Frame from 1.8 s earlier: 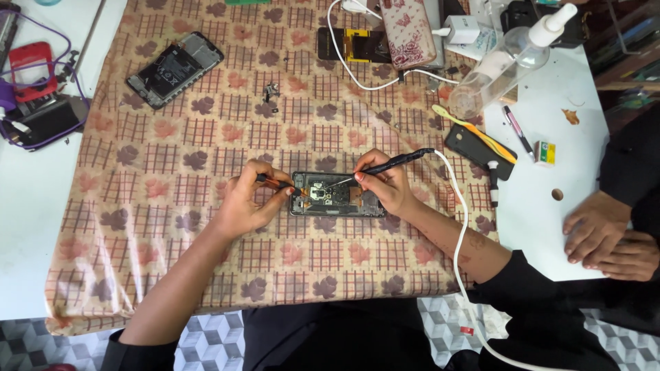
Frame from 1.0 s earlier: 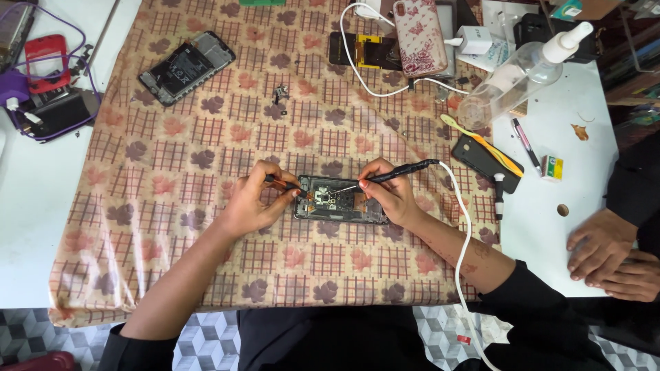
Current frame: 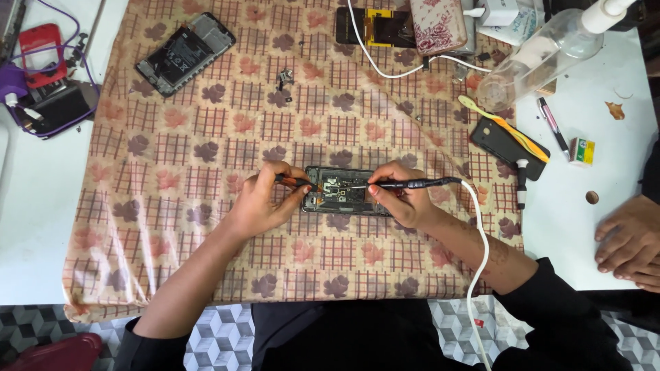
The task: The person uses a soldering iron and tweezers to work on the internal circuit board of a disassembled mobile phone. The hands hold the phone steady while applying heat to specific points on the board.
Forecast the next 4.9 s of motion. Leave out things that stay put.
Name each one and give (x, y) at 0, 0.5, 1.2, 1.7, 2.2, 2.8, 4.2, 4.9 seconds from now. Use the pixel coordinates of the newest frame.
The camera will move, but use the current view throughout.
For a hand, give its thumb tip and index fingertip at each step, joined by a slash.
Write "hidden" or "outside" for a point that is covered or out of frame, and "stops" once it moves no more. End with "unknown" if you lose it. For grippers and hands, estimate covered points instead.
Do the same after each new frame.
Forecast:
black soldering iron with white cord: (406, 184) (405, 157) (405, 179) stops
right hand: (372, 188)/(372, 183) (371, 166)/(370, 162) (370, 182)/(373, 180) stops

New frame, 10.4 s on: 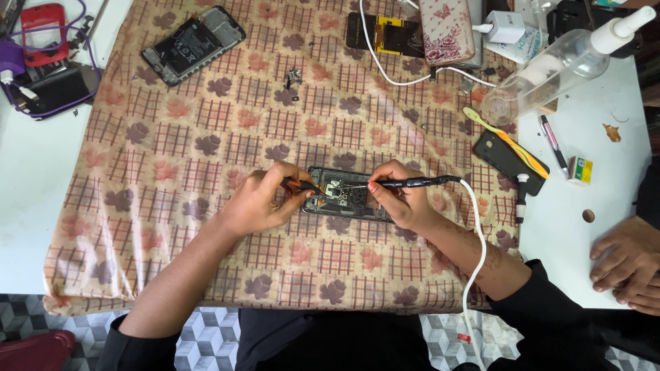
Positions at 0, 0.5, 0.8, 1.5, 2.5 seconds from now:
black soldering iron with white cord: (404, 182) (405, 183) (414, 186) (410, 203) (402, 210)
right hand: (371, 185)/(373, 183) (372, 186)/(374, 184) (375, 184)/(377, 180) (374, 199)/(379, 196) (367, 204)/(372, 197)

